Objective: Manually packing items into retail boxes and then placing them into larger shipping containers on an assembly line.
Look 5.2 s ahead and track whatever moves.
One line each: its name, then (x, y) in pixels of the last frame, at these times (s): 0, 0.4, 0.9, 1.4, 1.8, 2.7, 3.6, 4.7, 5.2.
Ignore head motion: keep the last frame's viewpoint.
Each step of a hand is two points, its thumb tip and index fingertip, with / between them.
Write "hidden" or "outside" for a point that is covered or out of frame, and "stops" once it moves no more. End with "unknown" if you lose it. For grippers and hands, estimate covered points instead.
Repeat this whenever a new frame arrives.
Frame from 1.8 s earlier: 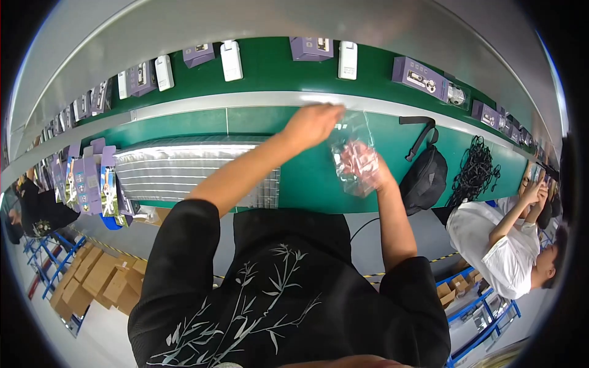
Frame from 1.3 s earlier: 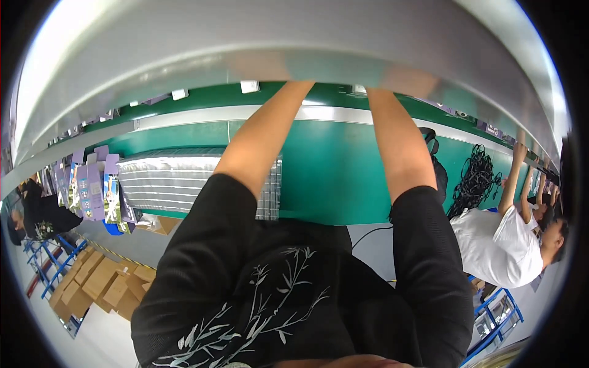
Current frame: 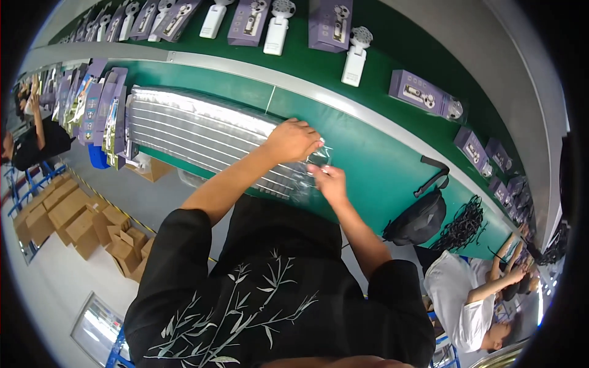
purple retail box: (329, 24) (325, 9) (313, 60) (447, 92) stops
white handheld fan: (356, 57) (356, 57) (367, 22) (379, 66) stops
clear plastic tray: (315, 166) (337, 51) (360, 21) (382, 67) stops
purple retail box: (248, 21) (248, 21) (248, 21) (279, 29) (261, 51) (214, 86) (344, 91) stops
white handheld fan: (278, 28) (278, 28) (278, 28) (278, 28) (278, 28) (321, 51) (397, 102) stops
clear plastic tray: hidden hidden hidden hidden (293, 162) (314, 51) (400, 103) stops
purple retail box: (179, 18) (179, 18) (179, 18) (179, 18) (179, 18) (179, 18) (179, 18) (363, 49) (437, 89)
white handheld fan: (214, 18) (214, 18) (214, 18) (214, 18) (214, 18) (214, 18) (214, 18) (409, 73) (464, 104)
clear plastic tray: hidden hidden hidden hidden hidden hidden (309, 149) (413, 74) (467, 109)
left hand: (318, 145)/(313, 140) (347, 37)/(311, 25) (303, 82)/(296, 53) (294, 42)/(267, 29) (292, 75)/(261, 48) (259, 102)/(261, 76) (302, 135)/(305, 122) (332, 65)/(331, 27) (307, 136)/(301, 126)
right hand: (311, 167)/(312, 175) (350, 53)/(351, 52) (398, 50)/(397, 42) (361, 115)/(362, 116) (313, 169)/(314, 176) (378, 73)/(376, 55) (304, 159)/(308, 167) (403, 80)/(407, 69) (301, 162)/(300, 170)

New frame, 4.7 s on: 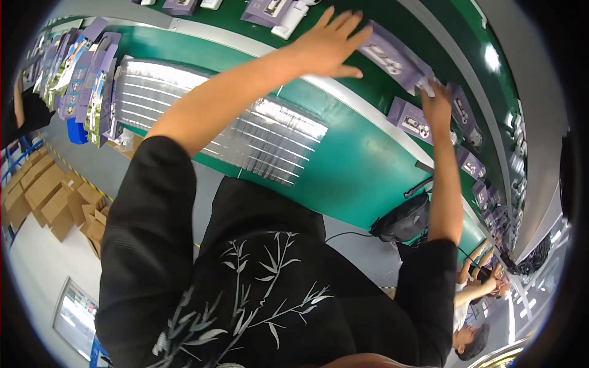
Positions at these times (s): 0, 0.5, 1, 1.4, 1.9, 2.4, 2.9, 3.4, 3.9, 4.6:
purple retail box: (393, 57) (451, 111) stops
white handheld fan: (427, 87) (468, 124) (468, 124) (468, 124) (468, 124) (468, 124) (468, 124) (468, 124) (468, 124) hidden
clear plastic tray: (427, 86) (472, 130) (472, 130) (472, 130) (472, 130) (472, 130) (472, 130) (472, 130) (472, 130) hidden
purple retail box: (267, 10) (267, 10) outside (171, 42) (174, 80) (287, 68) (396, 103) (398, 103) (414, 130) (414, 130)
white handheld fan: (291, 18) (291, 18) (291, 18) (308, 34) (334, 41) (384, 60) (436, 123) (426, 112) (429, 123) (435, 155)
clear plastic tray: hidden (311, 150) (331, 32) (262, 15) (269, 31) (371, 56) (432, 139) stops
left hand: (359, 66)/(367, 28) (318, 132)/(312, 120) (306, 19)/outside (193, 46)/(157, 27) (186, 117)/(148, 89) (254, 91)/(268, 45) (342, 125)/(341, 105) (323, 136)/(325, 118) (324, 135)/(326, 120) (343, 73)/(308, 37)
right hand: (417, 91)/(422, 81) (305, 157)/(303, 164) (342, 21)/(346, 31) (311, 17)/(305, 9) (292, 28)/(268, 19) (397, 70)/(394, 53) (400, 140)/(403, 133) (426, 120)/(426, 100) (431, 111)/(433, 101) (380, 46)/(376, 57)

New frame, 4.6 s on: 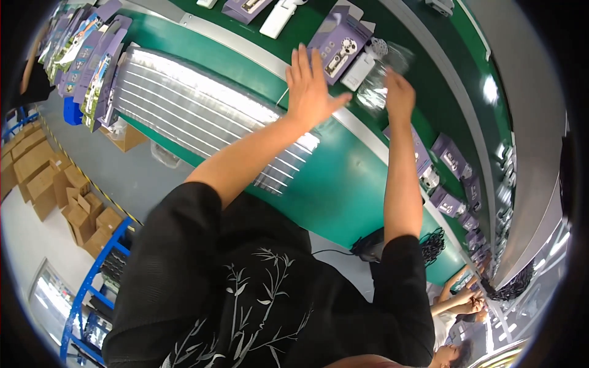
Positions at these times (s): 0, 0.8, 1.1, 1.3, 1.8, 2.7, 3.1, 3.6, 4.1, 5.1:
purple retail box: (339, 44) (364, 70) (402, 77) (402, 77) (402, 77) (402, 77) (402, 77) (402, 77) (402, 77) hidden
white handheld fan: (363, 65) (412, 73) (427, 114) (443, 154) (443, 154) (443, 154) (443, 154) (443, 154) (443, 154) hidden
clear plastic tray: (384, 78) (413, 74) (427, 116) (443, 156) (443, 156) (443, 156) (443, 156) (443, 156) (443, 156) hidden
purple retail box: (247, 8) (247, 8) (247, 8) (247, 8) (247, 8) (254, 65) (386, 101) (399, 120) stops
white handheld fan: (280, 17) (280, 17) (280, 17) (280, 17) (280, 17) (350, 57) (417, 144) (404, 165) stops
clear plastic tray: hidden hidden hidden hidden (282, 161) (358, 60) (417, 146) (406, 167) stops
clear plastic tray: hidden hidden hidden hidden hidden hidden hidden (301, 170) (317, 176) (351, 58)
left hand: (349, 94)/(321, 52) (354, 78)/(356, 48) (360, 79)/(357, 57) (321, 141)/(318, 130) (323, 141)/(312, 134) (249, 104)/(243, 61) (330, 92)/(350, 42) (307, 4)/outside (274, 82)/(242, 39) (274, 82)/(254, 44)
right hand: (389, 72)/(383, 82) (421, 87)/(424, 77) (437, 114)/(438, 109) (321, 166)/(316, 165) (307, 170)/(303, 175) (386, 75)/(385, 59) (414, 140)/(420, 123) (295, 183)/(291, 179) (356, 161)/(346, 181) (370, 75)/(358, 58)

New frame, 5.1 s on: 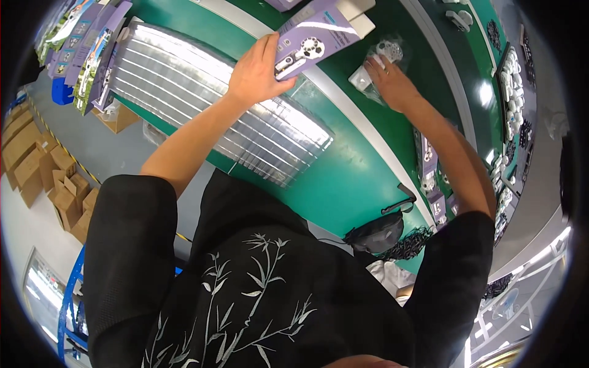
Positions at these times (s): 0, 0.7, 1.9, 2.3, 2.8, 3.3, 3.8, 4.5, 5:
purple retail box: (316, 39) (351, 54) (436, 102) (459, 130) (459, 130) (459, 130) (459, 130) (459, 130) hidden
white handheld fan: (374, 66) (408, 98) hidden (464, 159) (464, 159) (464, 159) hidden hidden hidden
clear plastic tray: (381, 70) (402, 95) hidden (463, 159) (463, 159) (463, 159) hidden hidden hidden
purple retail box: hidden (322, 3) (373, 29) (382, 63) (359, 69) (364, 73) (428, 156) (456, 191) (456, 191)
white handheld fan: hidden hidden (412, 98) (412, 98) (412, 98) (409, 113) (441, 170) (455, 202) (455, 202)
clear plastic tray: hidden hidden hidden (314, 170) (374, 150) (400, 105) (428, 147) (455, 203) (455, 203)
purple retail box: hidden hidden (338, 10) (338, 10) (338, 10) (338, 10) (338, 10) (378, 88) (386, 98)
left hand: (291, 76)/(277, 34) (295, 84)/(293, 43) (349, 58)/(336, 18) (345, 87)/(336, 40) (310, 98)/(301, 52) (314, 100)/(309, 56) (372, 122)/(399, 91) (313, 92)/(318, 55) (321, 98)/(321, 59)
right hand: (382, 78)/(374, 60) (407, 91)/(403, 79) (449, 127)/(450, 128) (302, 164)/(293, 167) (368, 140)/(362, 150) (405, 101)/(404, 88) (415, 156)/(423, 145) (374, 153)/(387, 152) (369, 152)/(364, 154)

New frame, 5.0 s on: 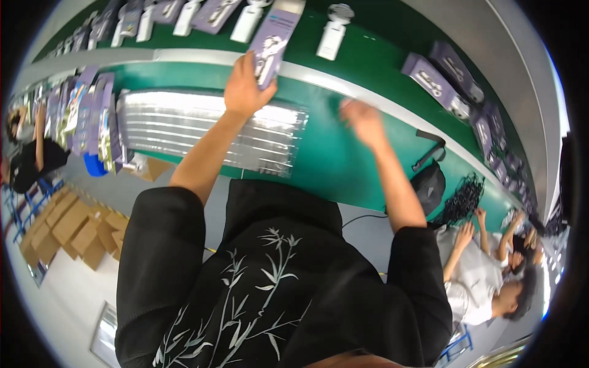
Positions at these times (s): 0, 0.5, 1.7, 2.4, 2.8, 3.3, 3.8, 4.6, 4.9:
purple retail box: (274, 43) (264, 45) (275, 38) (456, 101) (419, 41) (419, 41) (419, 41) (419, 41) hidden
white handheld fan: (334, 32) (334, 32) (367, 48) (415, 52) (457, 60) (457, 60) (457, 60) (457, 60) hidden
clear plastic tray: hidden (276, 138) (368, 45) (418, 51) (459, 60) (459, 60) (459, 60) (459, 60) hidden
purple retail box: (216, 14) (216, 14) (216, 14) (295, 13) (295, 26) (297, 49) (386, 74) (420, 102) (420, 102)
white handheld fan: (248, 20) (248, 20) (248, 20) (248, 20) (248, 20) (350, 45) (428, 84) (458, 118) (458, 118)
clear plastic tray: hidden hidden (337, 132) (337, 132) (343, 128) (357, 42) (427, 85) (459, 119) (459, 119)
purple retail box: hidden hidden outside outside outside outside outside (287, 44) (285, 40)
clear plastic tray: hidden hidden hidden hidden hidden hidden hidden (286, 145) (300, 136)
left hand: (272, 80)/(249, 51) (271, 82)/(249, 53) (269, 86)/(255, 54) (332, 38)/(327, 1) (296, 62)/(267, 32) (293, 90)/(268, 58) (355, 82)/(359, 40) (277, 78)/(247, 50) (285, 76)/(253, 47)
right hand: (346, 105)/(346, 110) (285, 140)/(287, 147) (378, 54)/(367, 46) (441, 89)/(442, 83) (349, 141)/(342, 134) (359, 47)/(347, 38) (429, 97)/(428, 79) (286, 137)/(283, 142) (299, 139)/(307, 148)

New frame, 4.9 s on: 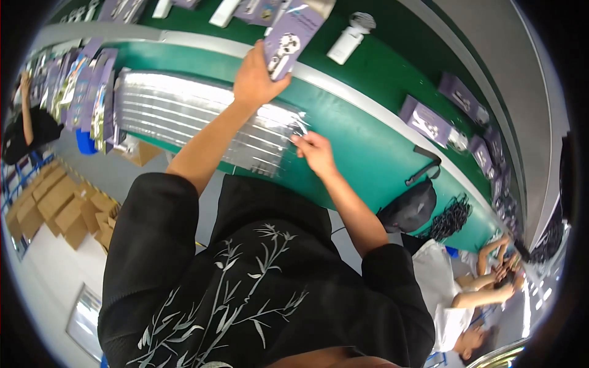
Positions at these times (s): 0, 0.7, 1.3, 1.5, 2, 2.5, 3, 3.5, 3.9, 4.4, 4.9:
purple retail box: (293, 37) (297, 44) (406, 66) (406, 66) (406, 66) hidden hidden hidden hidden hidden hidden
white handheld fan: (350, 39) (358, 54) (443, 93) (443, 93) (443, 93) hidden hidden hidden hidden hidden hidden
clear plastic tray: (294, 136) (359, 56) (444, 94) (444, 94) (444, 94) hidden hidden hidden hidden hidden hidden
purple retail box: (258, 11) (258, 11) (304, 7) (319, 20) (248, 33) (278, 35) (378, 79) stops
white handheld fan: (282, 1) (282, 1) (282, 1) (282, 1) (282, 1) (349, 39) (417, 112) (412, 110) stops
clear plastic tray: hidden hidden hidden hidden (336, 88) (353, 44) (417, 112) stops
purple retail box: hidden (230, 8) (230, 8) (230, 8) (230, 8) (230, 8) (230, 8) (266, 23) (254, 36) (281, 39) (369, 40)
white handheld fan: hidden (318, 28) (318, 28) (318, 28) (318, 28) (318, 28) (318, 28) (318, 28) (318, 28) (357, 27) (414, 68)
clear plastic tray: hidden hidden hidden hidden hidden hidden hidden (278, 142) (338, 85) (367, 32) (417, 72)
left hand: (286, 74)/(258, 41) (280, 89)/(264, 52) (309, 21)/(286, 6) (311, 39)/(284, 7) (270, 65)/(239, 40) (273, 73)/(250, 44) (327, 35)/(311, 2) (270, 52)/(247, 31) (257, 72)/(232, 50) (267, 77)/(253, 48) (327, 26)/outside
right hand: (293, 139)/(300, 149) (379, 52)/(369, 40) (412, 88)/(410, 83) (302, 133)/(299, 133) (347, 83)/(347, 86) (376, 50)/(376, 37) (418, 106)/(421, 101) (269, 141)/(268, 147) (340, 69)/(340, 78) (391, 40)/(382, 24) (420, 63)/(421, 54)

